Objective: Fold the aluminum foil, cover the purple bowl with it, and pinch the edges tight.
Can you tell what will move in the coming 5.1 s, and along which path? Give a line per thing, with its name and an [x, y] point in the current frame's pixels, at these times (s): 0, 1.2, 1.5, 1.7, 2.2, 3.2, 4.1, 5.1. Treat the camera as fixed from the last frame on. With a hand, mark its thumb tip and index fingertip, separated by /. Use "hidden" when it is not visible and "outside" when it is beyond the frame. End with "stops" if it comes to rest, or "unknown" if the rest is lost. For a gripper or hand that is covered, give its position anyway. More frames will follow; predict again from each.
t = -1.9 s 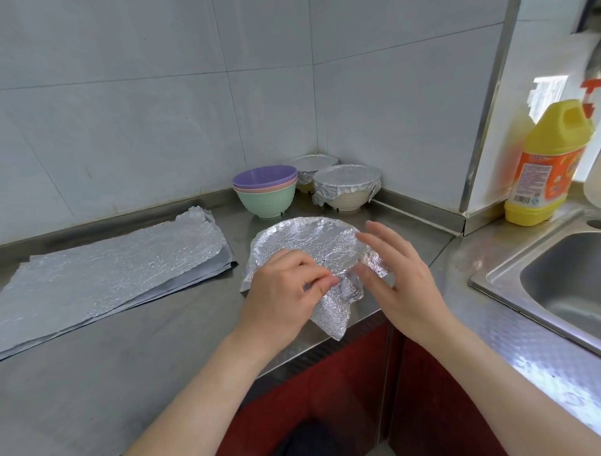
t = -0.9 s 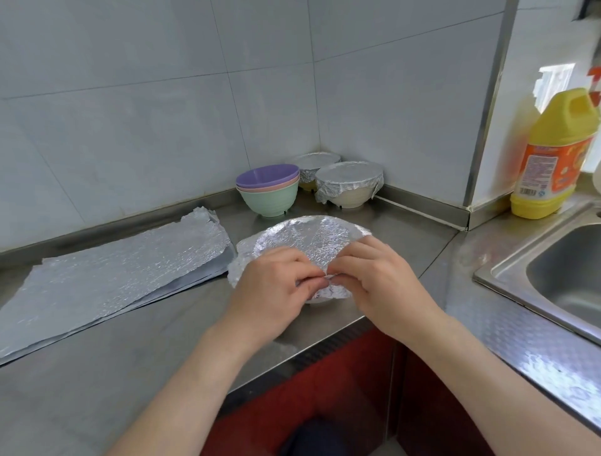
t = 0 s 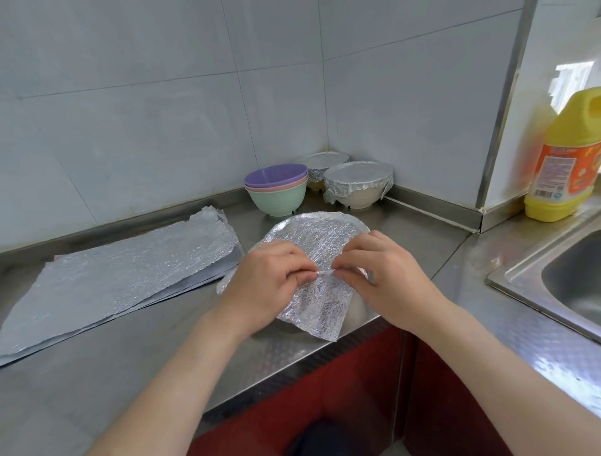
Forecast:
left hand: [318, 273]/[317, 271] [340, 263]/[345, 256] [342, 262]/[346, 256] [345, 262]/[348, 258] [349, 253]/[353, 257] [291, 211]/[288, 229] [311, 249]/[310, 244] [352, 249]/[350, 262]
right hand: [335, 272]/[334, 269] [357, 265]/[367, 233] [356, 261]/[362, 236] [359, 262]/[356, 256] [352, 237]/[347, 240] [355, 228]/[342, 233] [353, 259]/[350, 235] [356, 239]/[335, 248]

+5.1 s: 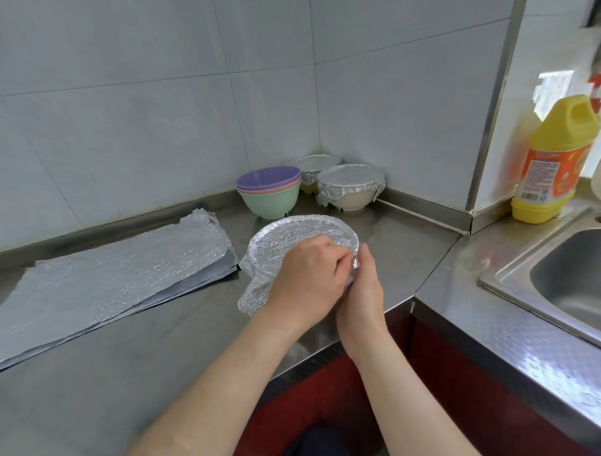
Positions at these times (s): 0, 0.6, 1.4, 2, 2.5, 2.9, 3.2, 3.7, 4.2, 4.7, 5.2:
left hand: [349, 253]/[346, 265] [300, 229]/[290, 226] [302, 235]/[287, 222] [340, 264]/[335, 264] [327, 264]/[322, 265] [332, 265]/[319, 270] [345, 258]/[332, 254] [326, 266]/[323, 264] [347, 259]/[340, 259] [345, 250]/[340, 256] [284, 220]/[277, 216]
right hand: [352, 242]/[330, 251] [350, 239]/[361, 233] [345, 236]/[346, 232] [347, 238]/[357, 223] [342, 236]/[350, 234] [346, 249]/[343, 243] [348, 235]/[340, 231] [339, 269]/[330, 269] [353, 258]/[336, 256] [350, 246]/[354, 256] [344, 230]/[346, 225]

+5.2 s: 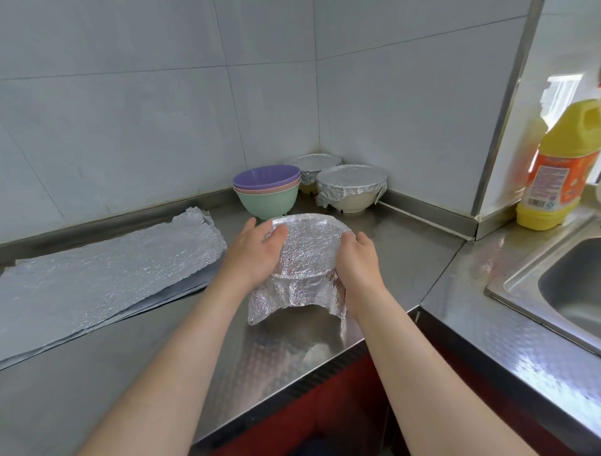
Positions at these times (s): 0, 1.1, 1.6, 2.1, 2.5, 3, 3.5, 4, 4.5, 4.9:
foil-covered bowl: [304, 254] [299, 251] [291, 251] [291, 253] [303, 258] [297, 253] [293, 253] [295, 250] [288, 256] [289, 257]
left hand: [284, 223]/[276, 219] [338, 273]/[332, 273] [335, 246]/[330, 261] [264, 233]/[261, 250] [283, 251]/[287, 257] [329, 275]/[329, 266] [340, 266]/[331, 274] [344, 273]/[335, 270] [260, 223]/[262, 220] [247, 240]/[254, 225]
right hand: [347, 234]/[348, 229] [348, 272]/[333, 281] [347, 241]/[334, 246] [328, 229]/[346, 230] [355, 269]/[360, 233] [349, 277]/[332, 269] [333, 242]/[327, 255] [353, 235]/[360, 232] [338, 234]/[341, 226] [333, 237]/[330, 233]

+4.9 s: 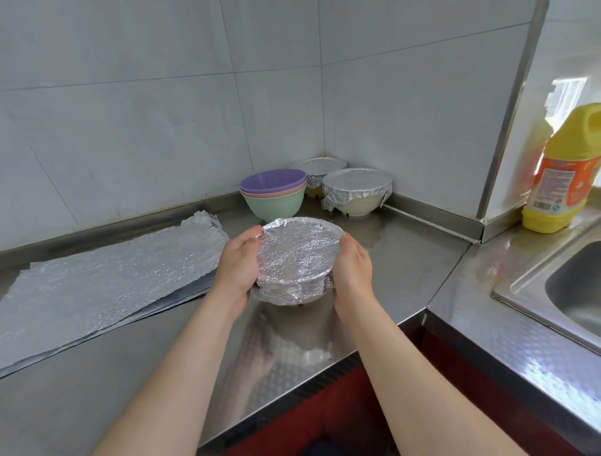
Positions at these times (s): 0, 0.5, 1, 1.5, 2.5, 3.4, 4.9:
foil-covered bowl: [297, 259] [306, 263] [307, 264] [307, 255] [299, 253] [301, 262] [313, 269]
left hand: [256, 242]/[262, 228] [274, 220]/[279, 227] [268, 246]/[275, 230] [350, 272]/[347, 273] [336, 273]/[333, 279] [263, 224]/[265, 223] [274, 249]/[284, 244]
right hand: [340, 239]/[337, 235] [346, 234]/[337, 232] [347, 240]/[336, 235] [364, 258]/[358, 233] [341, 273]/[338, 265] [350, 237]/[350, 230] [352, 238]/[338, 242]

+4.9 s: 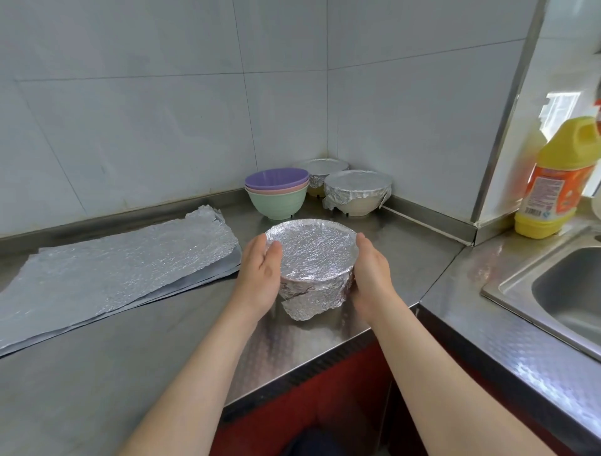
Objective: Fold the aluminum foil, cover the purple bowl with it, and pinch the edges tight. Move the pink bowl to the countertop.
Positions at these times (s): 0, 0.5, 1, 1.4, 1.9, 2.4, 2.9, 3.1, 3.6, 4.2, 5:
foil-covered bowl: [313, 261] [317, 260] [323, 262] [333, 260] [379, 227] [398, 218] [404, 216] [407, 214] [413, 213] stops
aluminum foil sheet: [122, 266] [122, 266] [122, 266] [122, 266] [122, 266] [122, 266] [122, 266] [122, 266] [122, 266] [122, 266] [103, 286]
left hand: [277, 242]/[287, 238] [278, 236]/[273, 224] [285, 248]/[275, 232] [293, 242]/[282, 227] [349, 218]/[350, 210] [385, 219]/[370, 202] [401, 222]/[380, 205] [401, 222]/[383, 204] [338, 248]/[353, 247] [181, 284]/[171, 260] [212, 230]/[223, 224]
right hand: [351, 235]/[337, 238] [365, 224]/[362, 223] [377, 239]/[381, 234] [392, 237]/[381, 235] [428, 201]/[412, 214] [442, 195]/[438, 200] [452, 198]/[461, 196] [453, 200]/[457, 196] [363, 231]/[352, 221] [236, 276]/[232, 250] [268, 221]/[267, 196]

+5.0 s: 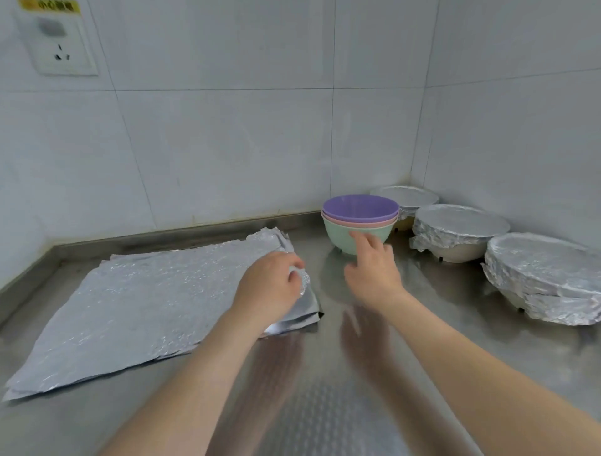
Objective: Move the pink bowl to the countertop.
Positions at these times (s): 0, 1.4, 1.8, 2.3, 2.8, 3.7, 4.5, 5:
purple bowl: [361, 208] [375, 263] [382, 265] [402, 260] stops
aluminum foil sheet: [160, 301] [200, 286] [200, 286] [175, 303] [145, 306] [239, 392] [238, 349] [231, 345]
left hand: [291, 268]/[303, 261] [316, 230]/[322, 206] [348, 256]/[355, 245] [291, 306]/[277, 285] [245, 263]/[249, 261] outside [153, 394]/[148, 396] [142, 379]/[97, 413]
right hand: [354, 263]/[353, 231] [384, 279]/[397, 277] [420, 288]/[404, 254] [418, 295]/[405, 261] [311, 319]/[299, 299] [380, 385]/[331, 361] [343, 351]/[356, 368] [327, 326]/[338, 343]

